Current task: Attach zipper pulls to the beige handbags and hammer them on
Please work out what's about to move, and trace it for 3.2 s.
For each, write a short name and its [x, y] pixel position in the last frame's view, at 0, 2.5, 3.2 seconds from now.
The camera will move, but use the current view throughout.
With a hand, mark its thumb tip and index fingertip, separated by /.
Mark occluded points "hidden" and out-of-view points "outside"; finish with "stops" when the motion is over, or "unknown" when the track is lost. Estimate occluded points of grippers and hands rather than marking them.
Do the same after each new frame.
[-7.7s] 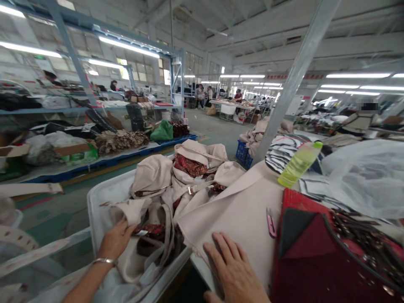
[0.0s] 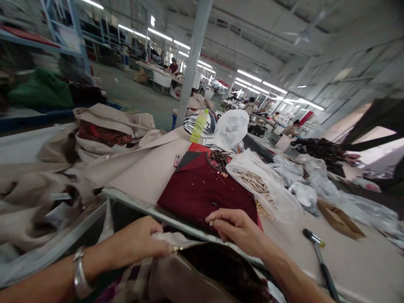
beige handbag with patterned lining: [202, 274] [197, 241] [197, 239]
right hand: [212, 223]/[207, 224] [218, 222]/[222, 228] [217, 229]/[210, 223]

